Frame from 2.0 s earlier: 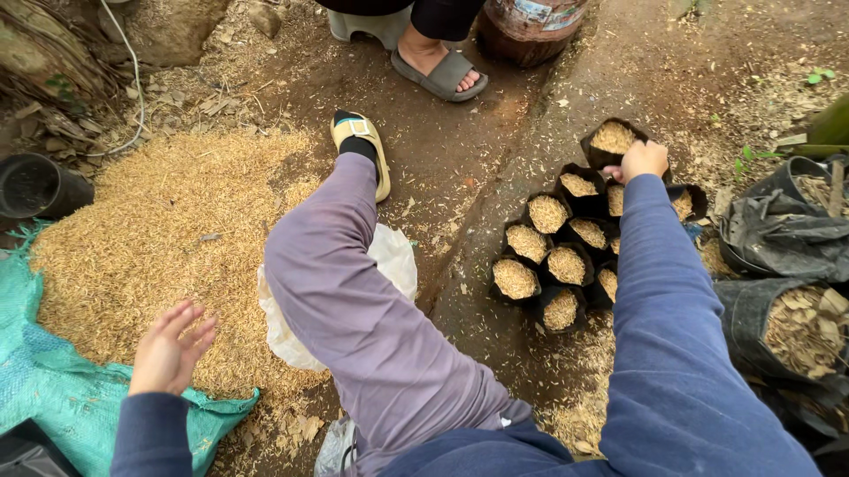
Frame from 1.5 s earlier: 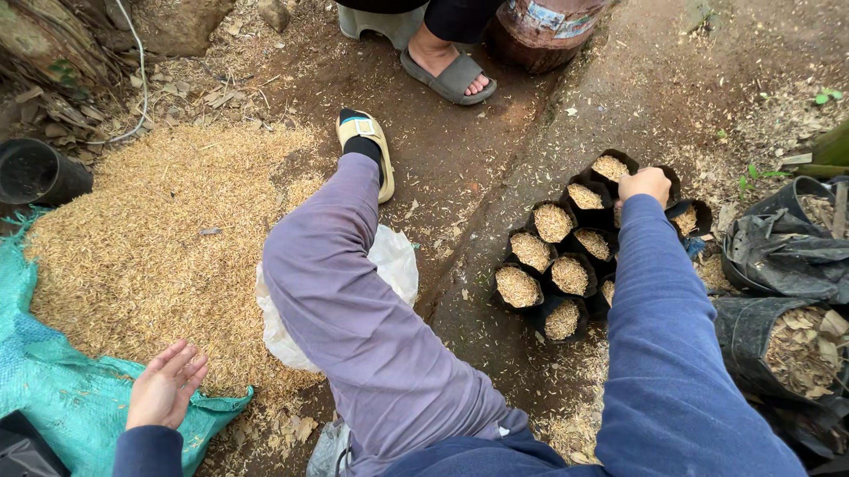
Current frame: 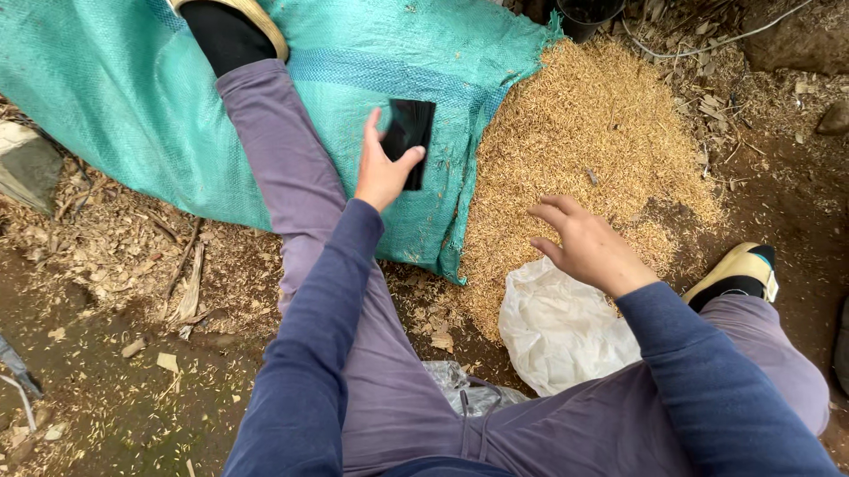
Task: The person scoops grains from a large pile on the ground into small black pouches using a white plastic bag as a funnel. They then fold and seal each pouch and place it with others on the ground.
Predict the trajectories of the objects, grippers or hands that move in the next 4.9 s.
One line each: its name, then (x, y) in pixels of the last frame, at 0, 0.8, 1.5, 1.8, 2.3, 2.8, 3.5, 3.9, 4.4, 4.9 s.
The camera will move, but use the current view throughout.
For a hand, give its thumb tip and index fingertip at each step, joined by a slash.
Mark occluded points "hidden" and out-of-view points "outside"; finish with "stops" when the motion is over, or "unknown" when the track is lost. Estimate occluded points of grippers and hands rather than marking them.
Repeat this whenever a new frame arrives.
stack of flat black pouches: (407, 140) (477, 210) (478, 211) (477, 215) (480, 221) (484, 229) (485, 247) (485, 259) (482, 259) (405, 148)
small black plastic pouch: hidden hidden (495, 225) (493, 224) (501, 218) (507, 227) (510, 245) (513, 257) (520, 275) (561, 273)
left hand: (424, 144)/(375, 97) (476, 238)/(471, 188) (473, 243)/(474, 186) (475, 242)/(478, 191) (476, 244)/(491, 202) (482, 254)/(489, 207) (485, 256)/(497, 222) (488, 259)/(503, 247) (494, 250)/(501, 253) (434, 160)/(389, 109)
right hand: (531, 242)/(529, 208) (490, 272)/(490, 259) (511, 253)/(515, 247) (504, 262)/(509, 254) (497, 256)/(505, 247) (500, 268)/(516, 255) (517, 263)/(533, 260) (520, 271)/(537, 271) (523, 282)/(537, 282) (577, 289)/(584, 279)

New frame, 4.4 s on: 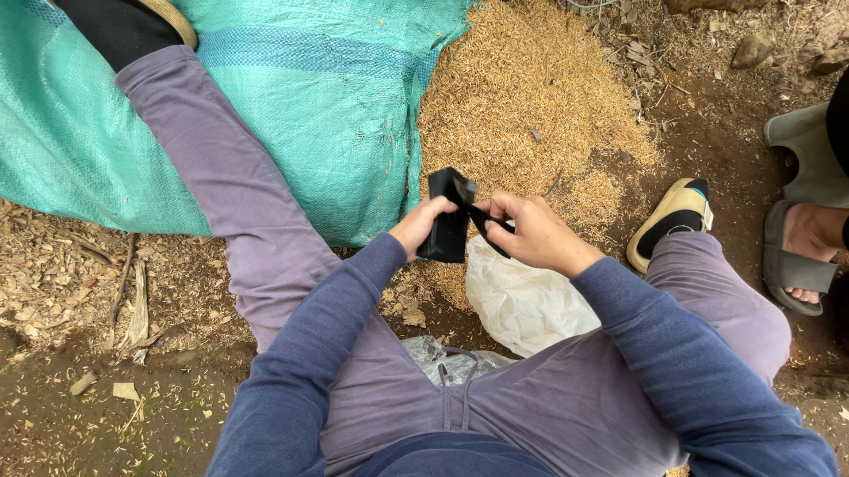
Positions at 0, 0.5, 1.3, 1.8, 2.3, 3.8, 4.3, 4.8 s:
stack of flat black pouches: (446, 216) (348, 110) (324, 127) stops
small black plastic pouch: (483, 219) (521, 209) (583, 240) (579, 242) (573, 239) (545, 239) (540, 234) (544, 225)
left hand: (455, 202)/(462, 206) (382, 117)/(326, 70) (519, 199)/(524, 216) (527, 203)/(533, 217) (526, 207)/(534, 204) (534, 262)/(526, 250) (509, 238)/(498, 242) (508, 236)/(500, 240)
right hand: (486, 224)/(499, 223) (537, 222)/(543, 212) (591, 261)/(609, 260) (600, 272)/(618, 274) (600, 275)/(621, 277) (561, 273)/(552, 247) (579, 263)/(568, 236) (600, 260)/(580, 227)

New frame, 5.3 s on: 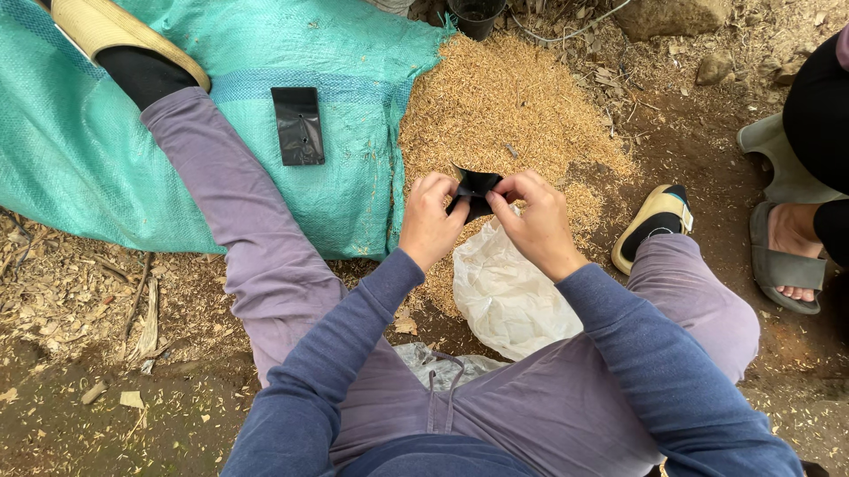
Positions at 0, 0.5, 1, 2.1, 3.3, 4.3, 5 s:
small black plastic pouch: (475, 193) (480, 194) (482, 193) (489, 204) (490, 224) (489, 226) (436, 226)
left hand: (464, 199)/(454, 196) (456, 205)/(450, 204) (451, 205)/(446, 205) (466, 207)/(464, 183) (472, 218)/(479, 198) (477, 229)/(470, 222) (430, 232)/(427, 219)
right hand: (492, 197)/(500, 191) (509, 191)/(506, 186) (514, 191)/(511, 181) (517, 212)/(500, 204) (507, 223)/(498, 230) (510, 223)/(499, 208) (440, 237)/(435, 232)

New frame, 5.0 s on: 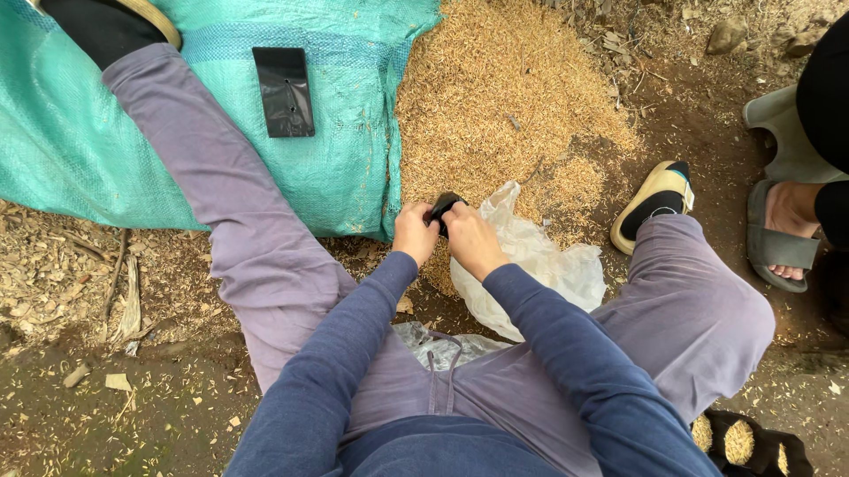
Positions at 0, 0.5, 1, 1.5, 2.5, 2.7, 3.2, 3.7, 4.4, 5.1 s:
small black plastic pouch: (444, 212) (447, 205) (449, 199) (448, 202) (454, 169) (448, 130) (447, 103) (458, 116) (488, 131) (485, 130)
white plastic bag: (528, 269) (528, 269) (528, 269) (528, 269) (532, 249) (524, 214) (512, 114) (514, 141) (537, 131) (527, 123)
left hand: (437, 218)/(434, 204) (441, 213)/(441, 200) (439, 211)/(436, 206) (434, 208)/(440, 211) (438, 184)/(437, 153) (435, 144)/(431, 110) (430, 115)/(433, 95) (441, 125)/(446, 99) (477, 147)/(479, 117) (476, 145)/(477, 113)
right hand: (449, 225)/(444, 219) (440, 210)/(433, 202) (438, 204)/(433, 197) (435, 215)/(436, 212) (489, 234)/(494, 227) (505, 183)/(509, 183) (466, 104)/(484, 74) (494, 118)/(505, 93) (518, 115)/(517, 98) (511, 103)/(502, 91)

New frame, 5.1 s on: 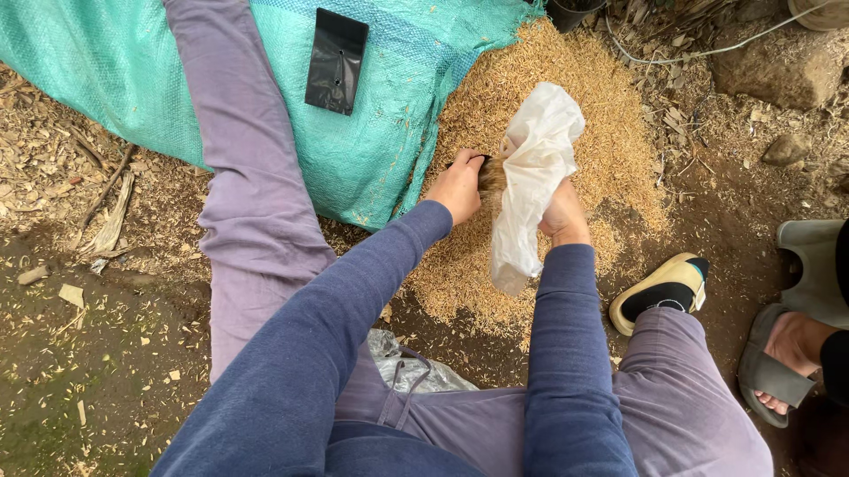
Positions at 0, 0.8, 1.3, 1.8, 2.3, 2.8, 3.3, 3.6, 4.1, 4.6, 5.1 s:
small black plastic pouch: (487, 176) (465, 178) (465, 165) (468, 155) (481, 166) (475, 169) (475, 163) (466, 171) (479, 159) (482, 161) (485, 165)
white plastic bag: (533, 183) (592, 183) (531, 221) (533, 206) (541, 209) (521, 176) (542, 171) (568, 191) (525, 236) (528, 238) (538, 209)
left hand: (473, 189)/(484, 155) (457, 182)/(460, 143) (441, 167)/(450, 148) (453, 155)/(455, 134) (462, 170)/(474, 139) (461, 179)/(472, 148) (464, 174)/(471, 135) (453, 174)/(455, 142) (461, 167)/(475, 130) (465, 161)/(481, 133) (471, 166)/(483, 134)
right hand: (519, 159)/(516, 142) (593, 171)/(593, 149) (482, 218)/(519, 178) (501, 197)/(519, 166) (521, 188)/(532, 170) (500, 180)/(506, 152) (523, 176)/(527, 150) (558, 195)/(559, 174) (473, 224)/(518, 190) (489, 221)/(512, 194) (521, 186)/(528, 173)

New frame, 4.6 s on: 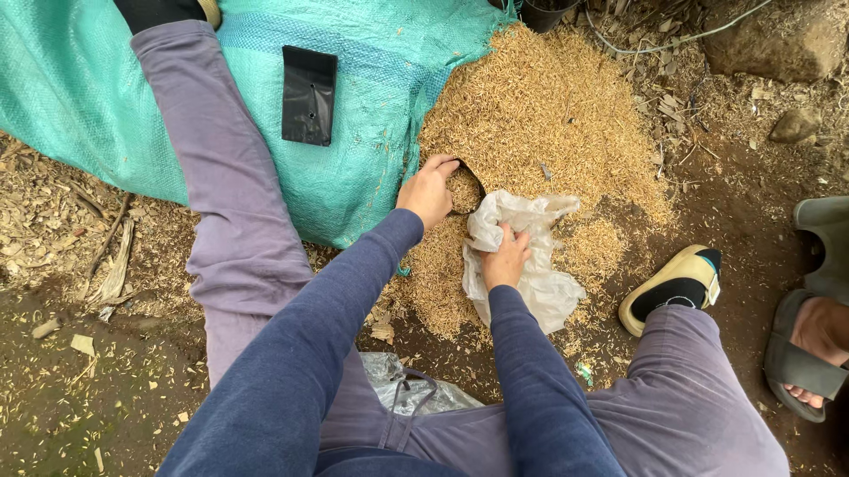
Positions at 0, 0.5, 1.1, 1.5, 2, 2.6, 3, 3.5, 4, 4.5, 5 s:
small black plastic pouch: (462, 188) (464, 193) (456, 193) (443, 183) (443, 184) (430, 229) (354, 252) (394, 249) (447, 252) (466, 244) (455, 258)
white plastic bag: (521, 257) (529, 227) (508, 197) (530, 220) (504, 279) (493, 248) (474, 314) (475, 346) stops
left hand: (444, 190)/(458, 160) (450, 196)/(458, 162) (446, 200)/(454, 164) (429, 189)/(431, 150) (428, 183)/(433, 146) (414, 228)/(429, 192) (339, 242)/(345, 197) (379, 237)/(394, 191) (432, 250)/(441, 207) (411, 272)/(406, 192) (424, 299)/(437, 213)
right hand: (477, 245)/(499, 216) (504, 210)/(511, 195) (483, 205)/(488, 182) (510, 218)/(508, 214) (468, 270)/(472, 242) (455, 239)/(461, 222) (407, 325)/(439, 295) (443, 260)/(453, 264) (484, 258)/(487, 259) (520, 237)/(512, 240) (513, 242)/(505, 248)

